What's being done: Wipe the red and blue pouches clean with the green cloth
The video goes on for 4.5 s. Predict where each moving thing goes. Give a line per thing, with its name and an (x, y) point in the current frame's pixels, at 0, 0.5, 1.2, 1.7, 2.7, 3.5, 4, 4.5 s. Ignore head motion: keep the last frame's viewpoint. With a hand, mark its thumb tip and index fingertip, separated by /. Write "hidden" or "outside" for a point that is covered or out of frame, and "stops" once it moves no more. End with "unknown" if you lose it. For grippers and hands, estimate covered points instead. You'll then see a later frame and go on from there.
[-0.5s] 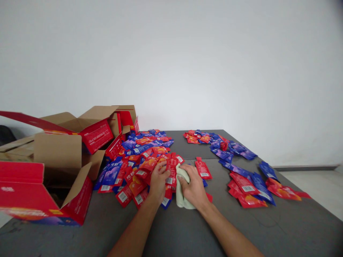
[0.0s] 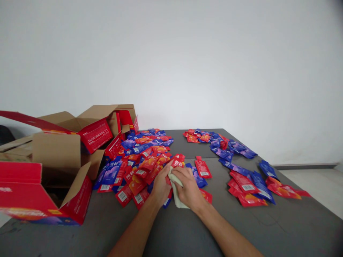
light green cloth: (177, 190) (177, 188) (196, 194) (191, 194) (180, 192) (179, 190) stops
red pouch: (174, 167) (174, 168) (162, 164) hidden hidden hidden hidden hidden
blue pouch: (198, 177) (198, 177) (198, 177) (184, 169) (178, 164) (180, 164) (175, 167) (174, 167)
left hand: (171, 166)/(174, 161) (173, 169)/(173, 161) (171, 175)/(175, 171) (182, 184)/(187, 174) (178, 178)/(177, 161) (177, 177)/(177, 162) (174, 173)/(173, 162) (167, 164)/(173, 165)
right hand: (176, 180)/(169, 173) (178, 179)/(171, 172) (195, 175)/(195, 172) (189, 177)/(188, 175) (179, 179)/(172, 174) (181, 180)/(172, 174) (181, 175)/(179, 168) (178, 178)/(173, 169)

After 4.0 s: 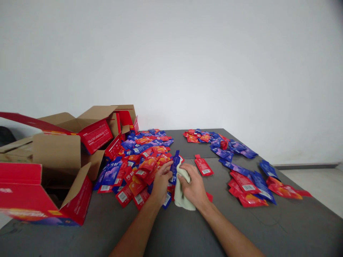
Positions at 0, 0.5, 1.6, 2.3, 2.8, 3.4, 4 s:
light green cloth: (181, 191) (178, 190) (192, 194) (204, 198) (199, 178) (182, 188) (185, 182)
red pouch: (208, 197) (208, 197) hidden (194, 197) (188, 180) (176, 165) (177, 176)
left hand: (174, 174)/(173, 162) (167, 164)/(173, 165) (172, 170)/(171, 160) (200, 209)/(200, 194) (183, 177)/(185, 183) (177, 170)/(174, 165) (181, 184)/(183, 164)
right hand: (181, 176)/(180, 168) (178, 178)/(173, 170) (190, 177)/(182, 172) (200, 180)/(196, 179) (202, 164)/(197, 158) (184, 176)/(177, 169) (188, 174)/(178, 164)

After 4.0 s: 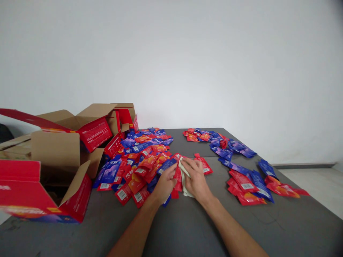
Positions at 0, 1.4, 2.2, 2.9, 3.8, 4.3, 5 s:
light green cloth: (185, 180) (177, 186) (181, 190) (200, 188) (182, 193) (187, 181) (182, 187)
red pouch: (177, 173) (175, 166) (171, 164) (163, 166) hidden hidden hidden
red pouch: (204, 165) (204, 165) (204, 165) (204, 165) (172, 164) (180, 174) (174, 165)
left hand: (180, 182)/(183, 162) (172, 165)/(175, 163) (172, 167)/(171, 158) (171, 173)/(174, 168) (173, 172)/(167, 157) (178, 185)/(182, 163) (174, 176)/(170, 158)
right hand: (188, 173)/(178, 162) (180, 177)/(173, 167) (181, 178)/(172, 171) (198, 173)/(197, 169) (180, 174)/(176, 169) (189, 168)/(183, 160) (184, 172)/(180, 165)

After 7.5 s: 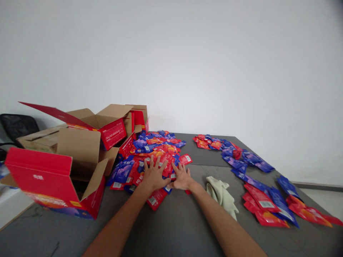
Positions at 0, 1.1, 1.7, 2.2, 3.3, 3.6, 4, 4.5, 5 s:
light green cloth: (222, 197) (222, 197) (222, 197) (222, 197) (222, 197) (222, 197) (198, 225) (197, 195) (197, 188)
bunch of red and blue pouches: (279, 203) (279, 203) (283, 207) (269, 202) (215, 186) (233, 188) stops
red pouch: hidden hidden hidden hidden hidden (187, 173) (188, 169) (190, 171) (196, 185)
left hand: (169, 180)/(167, 161) (221, 196)/(217, 179) (290, 230)/(271, 189) (275, 223)/(261, 190) (195, 176)/(200, 172) (185, 172)/(185, 166) (183, 170)/(177, 169) (188, 180)/(185, 165) (195, 193)/(198, 171)
right hand: (170, 187)/(173, 163) (236, 191)/(231, 196) (284, 192)/(284, 184) (267, 192)/(263, 185) (205, 169)/(200, 168) (200, 178)/(199, 183) (193, 234)/(189, 208) (199, 185)/(194, 172) (203, 179)/(197, 167)

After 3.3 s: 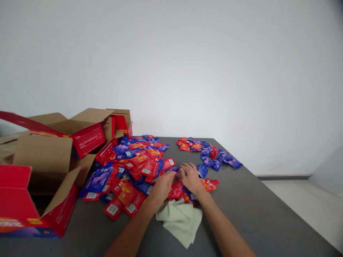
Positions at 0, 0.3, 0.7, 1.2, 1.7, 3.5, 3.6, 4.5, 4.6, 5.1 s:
light green cloth: (181, 221) (181, 221) (176, 226) (175, 196) (175, 189) (171, 188) (172, 188) (181, 200) stops
bunch of red and blue pouches: (189, 184) (200, 183) stops
red pouch: hidden (163, 174) (164, 170) (165, 172) (169, 184) (168, 185) (168, 186) (150, 168) stops
left hand: (173, 177)/(178, 173) (164, 174)/(164, 168) (161, 172)/(156, 172) (165, 181)/(164, 167) (171, 193)/(175, 172) (168, 173)/(172, 173) (171, 176)/(174, 174) (162, 176)/(165, 172) (172, 182)/(175, 176) (172, 188)/(176, 176)
right hand: (183, 169)/(179, 169) (177, 178)/(176, 183) (168, 232)/(165, 208) (174, 184)/(170, 172) (179, 178)/(174, 168) (175, 181)/(170, 173) (176, 179)/(171, 171) (182, 183)/(179, 178) stops

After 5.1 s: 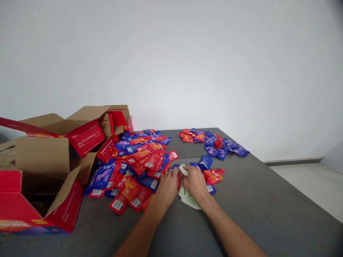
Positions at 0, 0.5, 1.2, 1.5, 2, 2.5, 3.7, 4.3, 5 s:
light green cloth: (186, 191) (172, 190) (174, 182) (172, 183) (175, 186) (170, 186) (191, 191) (187, 185) (176, 183)
blue pouch: (175, 171) (170, 163) (172, 164) (171, 162) (167, 168) (170, 164) (150, 162) (158, 172) hidden
red pouch: hidden hidden hidden hidden hidden hidden (176, 182) (176, 175) (170, 171)
left hand: (175, 180)/(179, 169) (167, 175)/(165, 159) (171, 183)/(171, 160) (168, 180)/(167, 159) (165, 172)/(163, 161) (164, 163)/(169, 159) (154, 169)/(158, 161) (174, 180)/(178, 169) (172, 181)/(174, 161)
right hand: (188, 175)/(183, 169) (174, 181)/(164, 173) (177, 177)/(168, 168) (175, 178)/(165, 170) (177, 171)/(177, 162) (173, 182)/(163, 175) (193, 177)/(185, 172) (190, 173)/(183, 166) (181, 176)/(172, 165)

